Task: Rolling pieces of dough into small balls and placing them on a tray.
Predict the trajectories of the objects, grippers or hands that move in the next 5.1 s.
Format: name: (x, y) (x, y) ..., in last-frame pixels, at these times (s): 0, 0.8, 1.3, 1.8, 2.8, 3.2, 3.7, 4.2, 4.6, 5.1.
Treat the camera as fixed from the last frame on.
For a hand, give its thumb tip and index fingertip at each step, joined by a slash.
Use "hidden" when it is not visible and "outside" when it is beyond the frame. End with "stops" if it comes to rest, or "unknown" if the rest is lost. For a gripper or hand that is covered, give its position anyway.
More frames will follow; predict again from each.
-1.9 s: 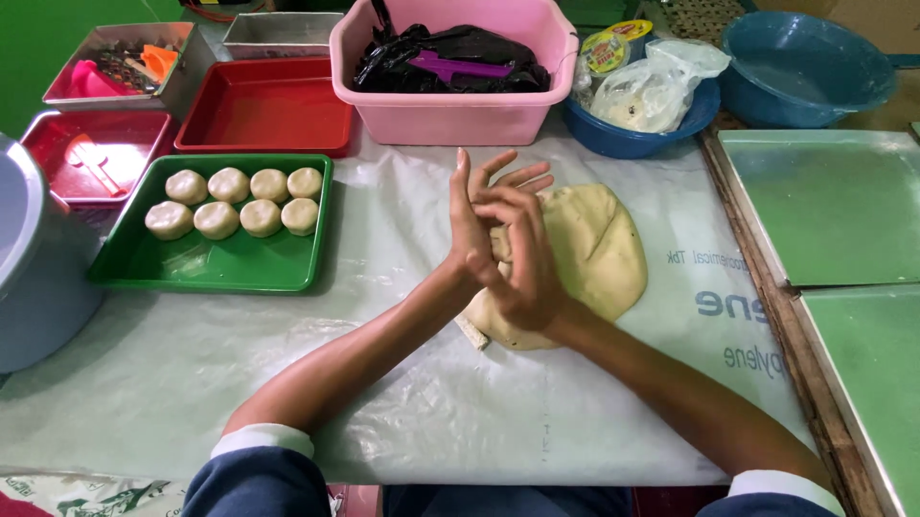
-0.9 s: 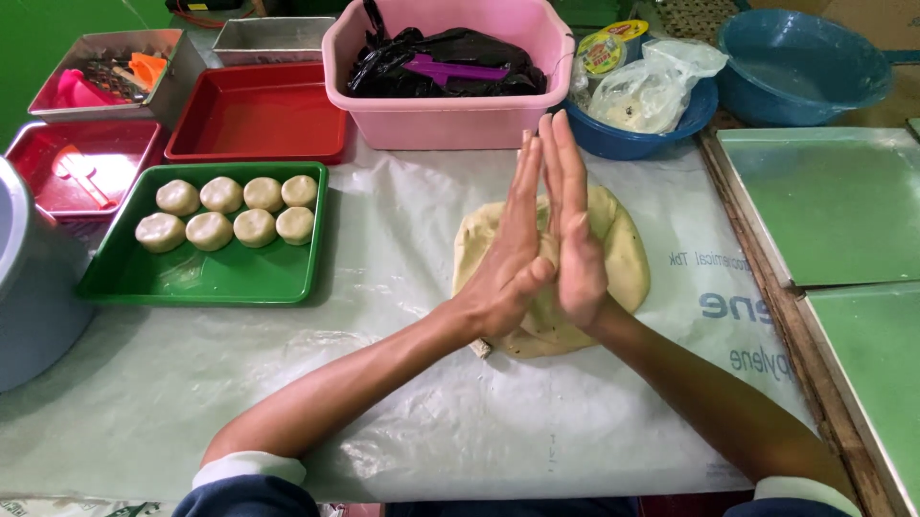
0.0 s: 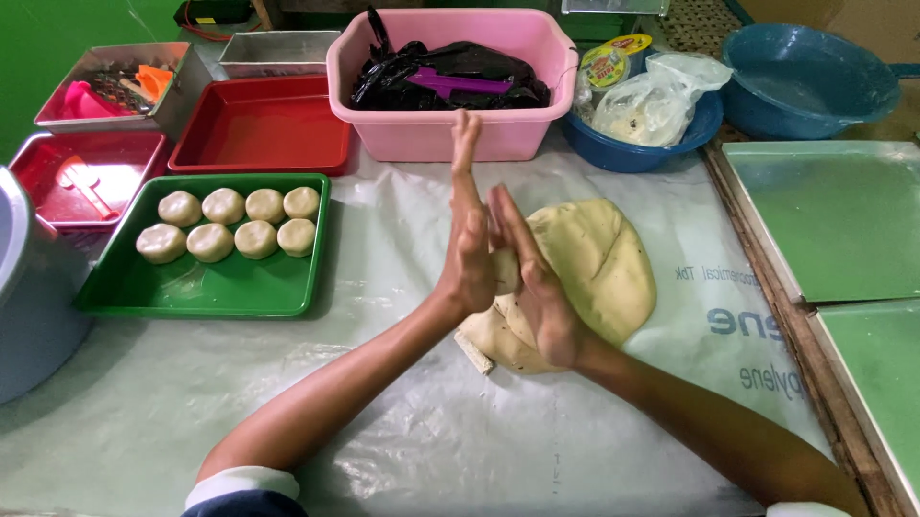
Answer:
small pale dough ball: (505, 270) (555, 276) (563, 276) (537, 261) (521, 246) (528, 233) (536, 218) (544, 205) (518, 218) (516, 223)
left hand: (472, 214)/(471, 114) (568, 286)/(548, 213) (609, 328)/(563, 199) (561, 264)/(513, 160) (552, 245)/(541, 169) (588, 280)/(575, 188) (606, 319)/(584, 195) (513, 190)/(506, 191) (519, 196)/(534, 218) (535, 213)/(534, 234)
right hand: (533, 265)/(505, 185) (602, 201)/(566, 139) (598, 191)/(571, 131) (580, 204)/(533, 136) (539, 205)/(495, 242) (558, 194)/(481, 202) (581, 204)/(503, 194) (520, 221)/(531, 172) (505, 254)/(512, 167) (504, 250)/(503, 195)

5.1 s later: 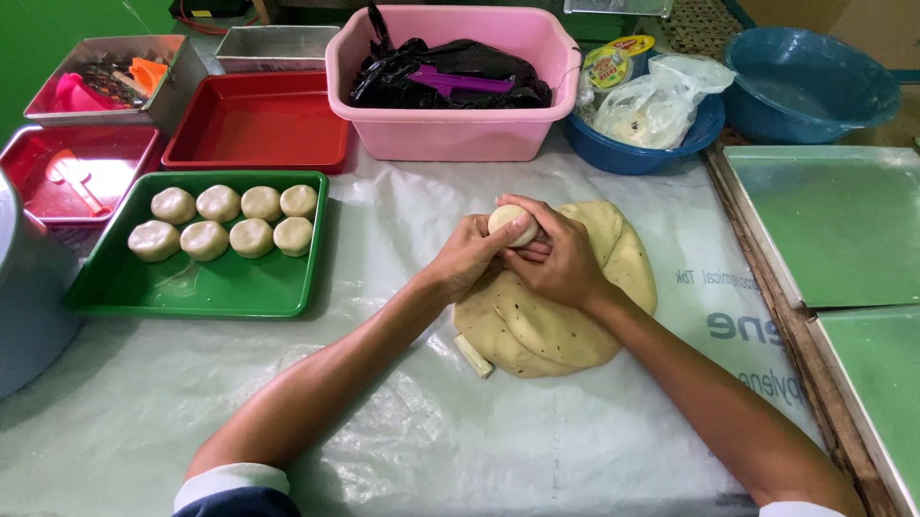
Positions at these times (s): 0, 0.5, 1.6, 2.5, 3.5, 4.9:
small pale dough ball: (512, 225) (528, 233) (534, 236) (520, 222) (511, 230) (524, 235)
left hand: (530, 216)/(530, 237) (530, 238)/(533, 245) (541, 252)/(540, 247) (532, 238)/(529, 220) (532, 220)/(531, 233) (532, 229)/(534, 229)
right hand: (499, 252)/(499, 198) (503, 239)/(532, 206) (505, 235)/(516, 217) (512, 223)/(512, 210) (497, 251)/(500, 208) (509, 246)/(502, 208)

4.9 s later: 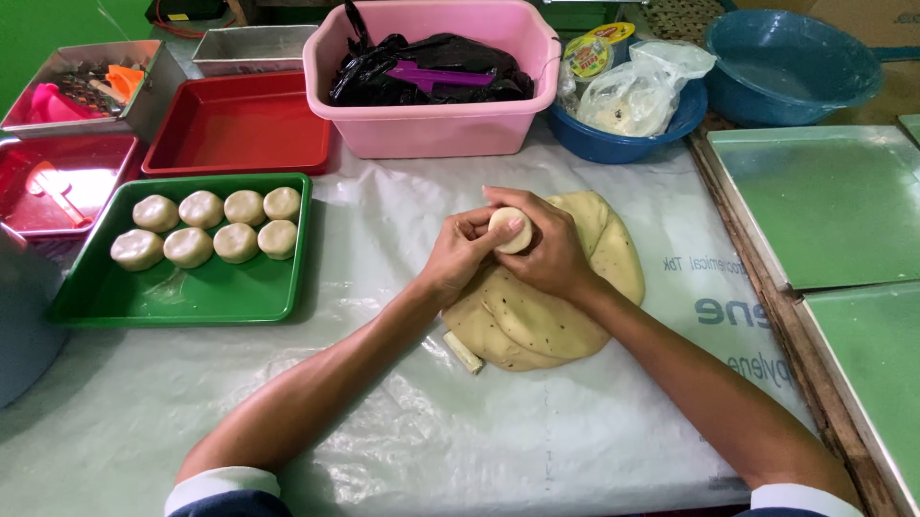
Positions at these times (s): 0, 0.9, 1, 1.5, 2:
left hand: (519, 223)/(521, 223) (520, 238)/(521, 232) (519, 234)/(520, 228) (525, 250)/(523, 237) (525, 251)/(527, 228)
right hand: (495, 241)/(487, 203) (496, 246)/(487, 198) (494, 241)/(485, 197) (486, 240)/(486, 222) (496, 249)/(494, 218)

